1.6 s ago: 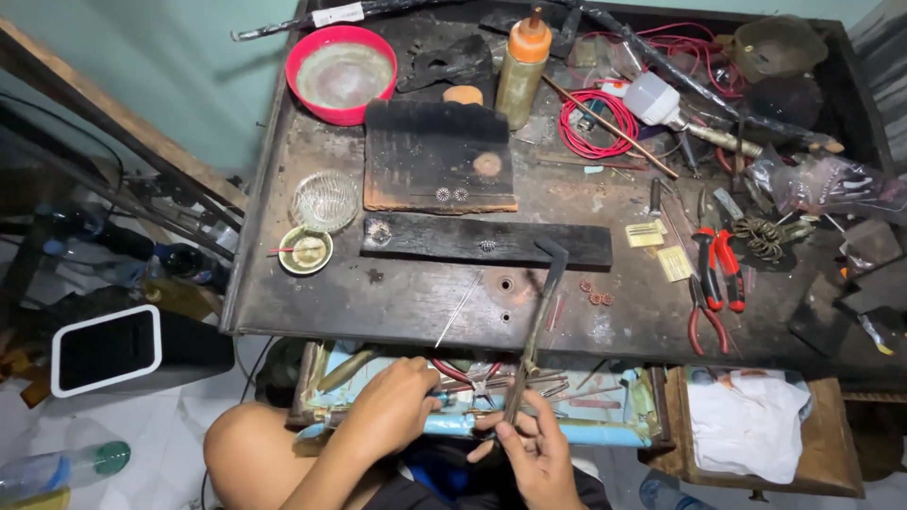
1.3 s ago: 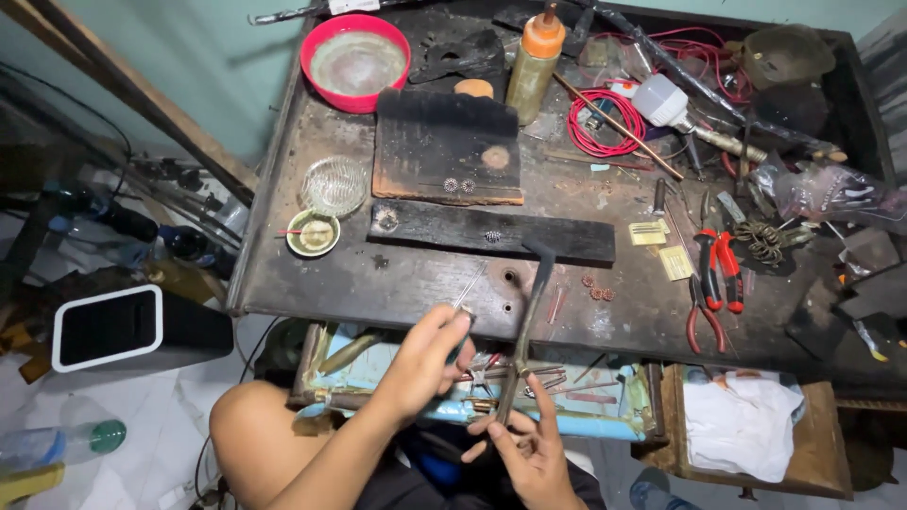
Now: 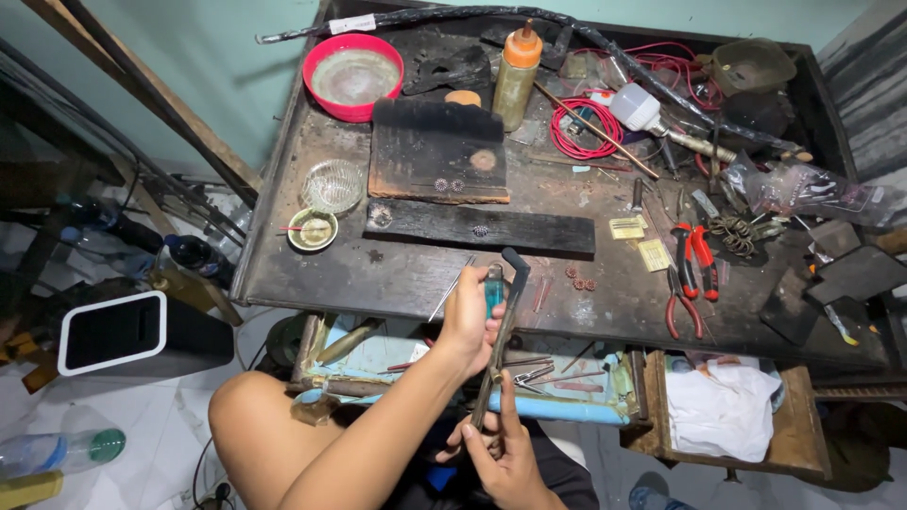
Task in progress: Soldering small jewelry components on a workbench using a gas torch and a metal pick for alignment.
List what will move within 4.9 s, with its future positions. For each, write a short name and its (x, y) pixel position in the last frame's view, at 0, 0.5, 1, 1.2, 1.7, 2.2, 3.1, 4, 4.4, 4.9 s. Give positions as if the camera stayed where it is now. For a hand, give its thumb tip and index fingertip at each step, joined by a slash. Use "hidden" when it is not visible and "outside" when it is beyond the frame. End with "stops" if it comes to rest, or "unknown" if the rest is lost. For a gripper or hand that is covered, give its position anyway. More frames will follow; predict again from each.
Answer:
gas torch with bent nozzle: (495, 368) (483, 364) (434, 338) (418, 338) (431, 337) (436, 332) stops
blue lighter: (493, 290) (468, 321) (442, 353) (430, 368) hidden hidden hidden hidden hidden hidden
metal tweezers: (449, 290) (449, 290) (449, 290) (449, 290) (449, 290) (550, 248) (512, 256) stops
left hand: (486, 269)/(499, 296) (483, 319)/(467, 359) (431, 367)/(429, 351) (413, 363)/(409, 341) (426, 362)/(424, 345) stops
right hand: (466, 432)/(508, 372) (460, 429)/(502, 369) (436, 420)/(448, 345) (462, 348)/(449, 316) (443, 319)/(443, 318) (552, 268)/(552, 260) (528, 271)/(527, 258) stops

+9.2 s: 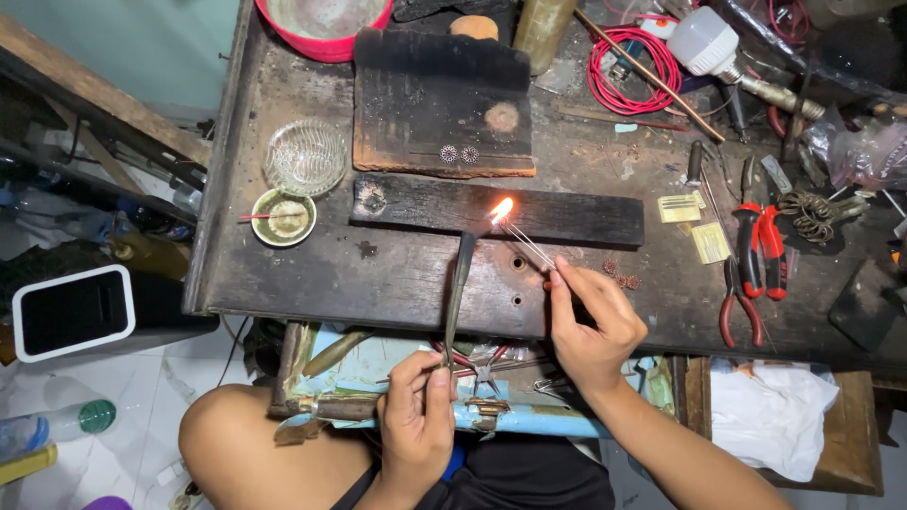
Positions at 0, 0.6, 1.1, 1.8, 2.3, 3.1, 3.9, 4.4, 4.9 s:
gas torch with bent nozzle: (448, 341) (449, 342) (445, 342) (448, 339) (450, 337) (49, 180) hidden hidden hidden
metal tweezers: (541, 256) (541, 255) (541, 255) (542, 256) (541, 258) (533, 271) (520, 269) (457, 212) (460, 206)
left hand: (442, 378)/(442, 360) (442, 377)/(441, 358) (438, 377)/(438, 359) (442, 374)/(441, 356) (443, 371)/(444, 355) (50, 189)/(2, 137) (484, 291)/(485, 286) (444, 217)/(461, 209) (449, 205)/(457, 203)
right hand: (559, 273)/(562, 260) (558, 273)/(561, 260) (560, 272)/(561, 262) (560, 273)/(563, 260) (559, 274)/(561, 263) (550, 287)/(550, 289) (529, 296)/(531, 317) (568, 277)/(563, 278) (561, 281)/(555, 285)

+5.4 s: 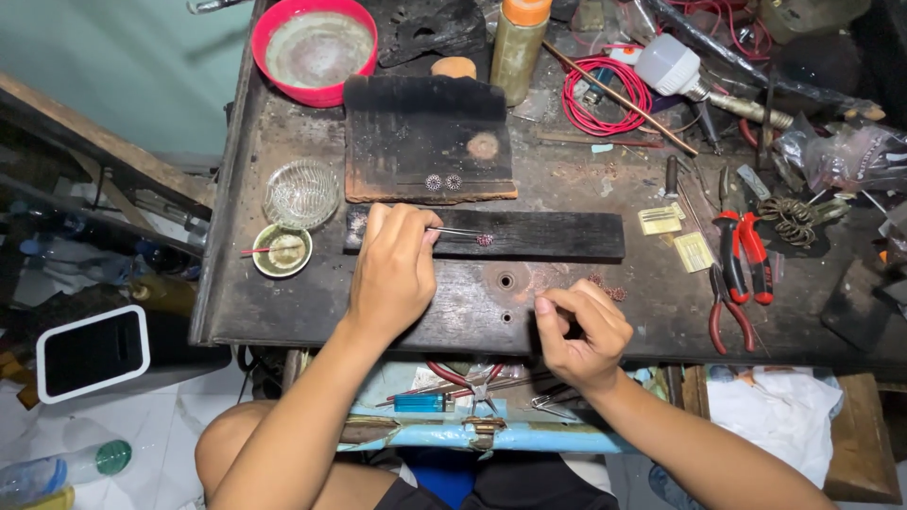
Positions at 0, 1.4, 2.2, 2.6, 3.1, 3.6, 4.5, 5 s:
metal tweezers: (444, 229) (436, 224) (435, 223) (435, 223) (434, 223) (407, 268) (461, 326) (470, 323)
left hand: (431, 230)/(439, 229) (425, 223)/(432, 224) (425, 223)/(432, 223) (425, 223)/(432, 224) (424, 223)/(431, 223) (415, 265)/(409, 265) (463, 332)/(455, 351) (478, 341)/(456, 336)
right hand: (541, 295)/(537, 303) (535, 293)/(531, 298) (536, 282)/(530, 275) (533, 285)/(528, 278) (532, 285)/(527, 278) (528, 292)/(527, 288) (526, 306)/(527, 313) (528, 306)/(531, 316)

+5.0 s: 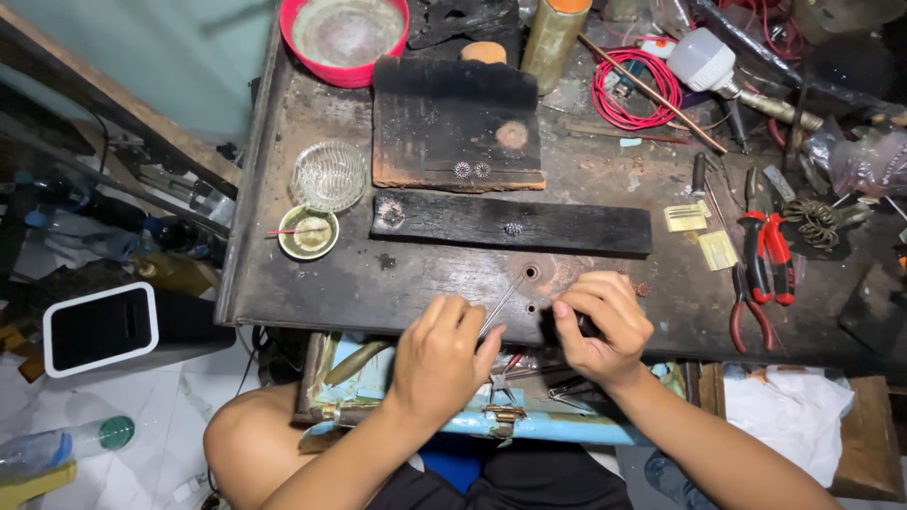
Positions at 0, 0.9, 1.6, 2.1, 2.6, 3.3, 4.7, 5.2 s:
metal tweezers: (495, 312) (419, 276) (427, 283) (426, 284) (436, 282) (438, 283) (466, 232) (468, 233)
left hand: (502, 330)/(480, 324) (430, 280)/(428, 268) (434, 284)/(432, 281) (434, 283)/(432, 282) (441, 283)/(442, 280) (442, 282)/(445, 278) (478, 230)/(473, 228) (480, 233)/(474, 230)
right hand: (559, 297)/(559, 307) (553, 299)/(549, 310) (553, 298)/(549, 308) (553, 297)/(547, 306) (550, 297)/(548, 306) (549, 297)/(547, 306) (464, 322)/(489, 258) (455, 319)/(482, 250)

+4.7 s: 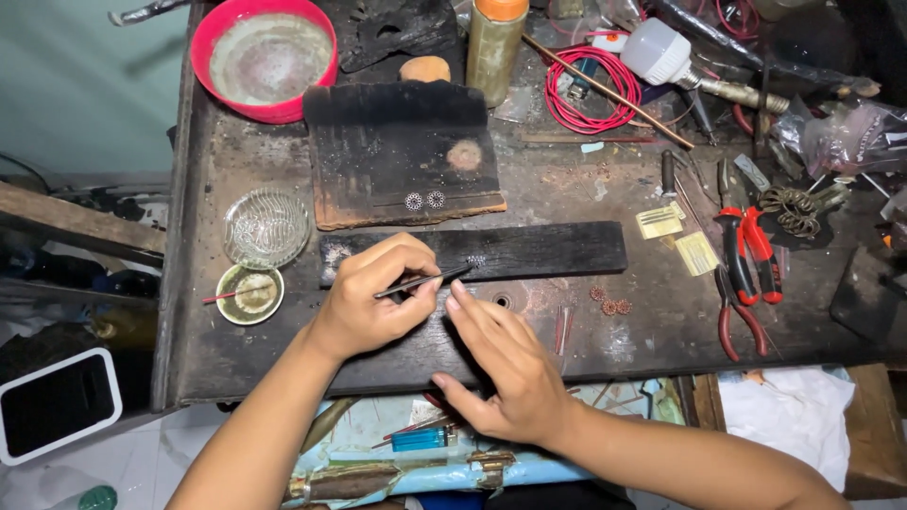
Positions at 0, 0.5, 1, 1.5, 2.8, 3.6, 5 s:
metal tweezers: (422, 280) (425, 281) (425, 282) (424, 282) (422, 284) (419, 284) (456, 369)
left hand: (436, 277)/(430, 275) (438, 280)/(432, 278) (439, 279)/(432, 277) (439, 279)/(432, 278) (439, 280)/(432, 276) (435, 280)/(431, 277) (179, 344)/(203, 350)
right hand: (435, 378)/(452, 307) (425, 374)/(444, 298) (424, 376)/(444, 297) (423, 376)/(445, 297) (424, 376)/(444, 298) (422, 377)/(441, 299) (576, 393)/(573, 389)

